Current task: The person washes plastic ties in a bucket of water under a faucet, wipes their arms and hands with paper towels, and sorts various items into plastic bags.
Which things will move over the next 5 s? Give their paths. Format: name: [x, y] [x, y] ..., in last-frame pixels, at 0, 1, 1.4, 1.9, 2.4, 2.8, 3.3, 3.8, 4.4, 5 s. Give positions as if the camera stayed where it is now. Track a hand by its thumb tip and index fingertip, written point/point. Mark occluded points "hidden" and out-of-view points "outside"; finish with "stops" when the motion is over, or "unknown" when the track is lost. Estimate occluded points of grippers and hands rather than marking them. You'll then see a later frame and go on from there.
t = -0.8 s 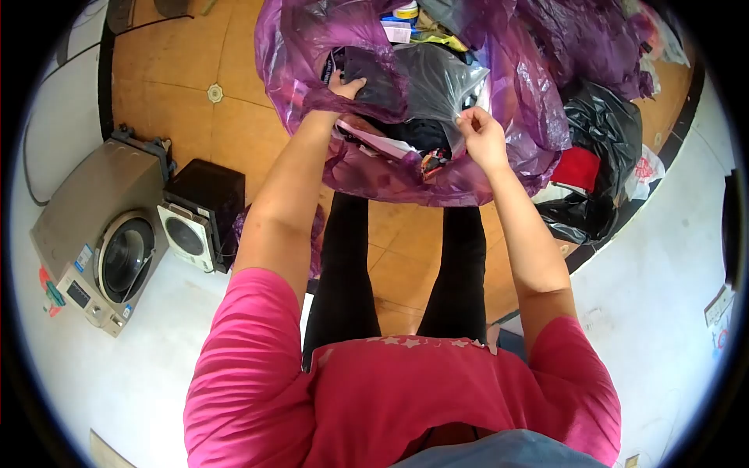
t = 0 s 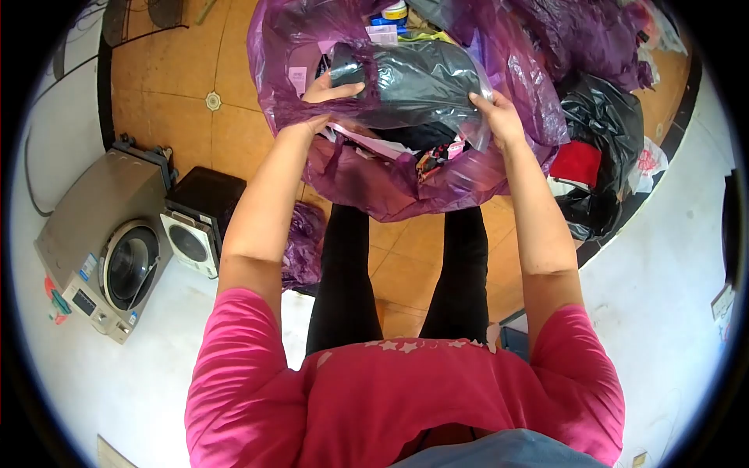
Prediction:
clear plastic packet with dark garment: [412, 82] [454, 130] [452, 136] [449, 139] [433, 132] [428, 117] [420, 79] [397, 54] [414, 25] [414, 25]
left hand: [359, 88]/[359, 71] [410, 189]/[399, 175] [395, 195]/[392, 190] [407, 208]/[405, 200] [419, 203]/[416, 194] [404, 174]/[399, 148] [383, 90]/[353, 50] [400, 116]/[379, 80] [416, 214]/[412, 192] [338, 270]/[335, 262]
right hand: [472, 96]/[471, 93] [441, 210]/[431, 198] [440, 225]/[437, 206] [451, 220]/[454, 204] [461, 187]/[460, 165] [470, 168]/[472, 139] [541, 199]/[556, 179] [574, 277]/[572, 271] [515, 350]/[515, 350] [488, 374]/[488, 367]

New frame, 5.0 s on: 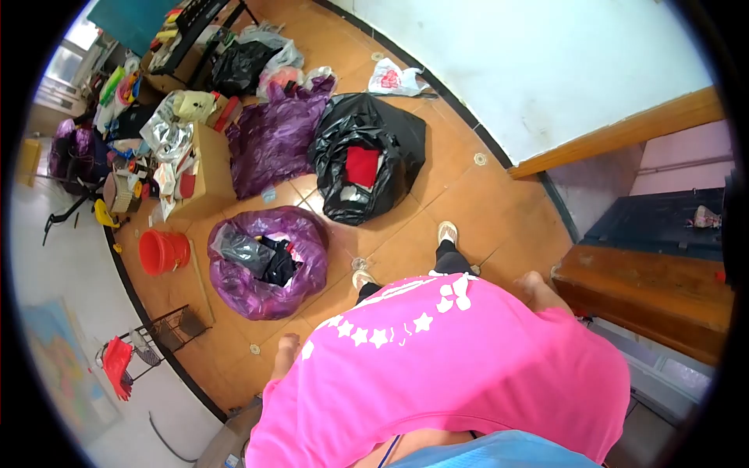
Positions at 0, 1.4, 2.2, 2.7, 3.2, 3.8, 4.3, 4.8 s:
left hand: [298, 339]/[297, 338] [380, 119]/[374, 125] [391, 120]/[389, 126] [303, 68]/[307, 70] [316, 63]/[316, 60] [361, 44]/[368, 46] [385, 34]/[392, 35] [372, 43]/[378, 45]
right hand: [520, 289]/[518, 285] [480, 70]/[482, 72] [399, 18]/[402, 18] outside [294, 3]/[296, 4] [255, 51]/[252, 51] [253, 71]/[249, 66] [245, 52]/[247, 50]

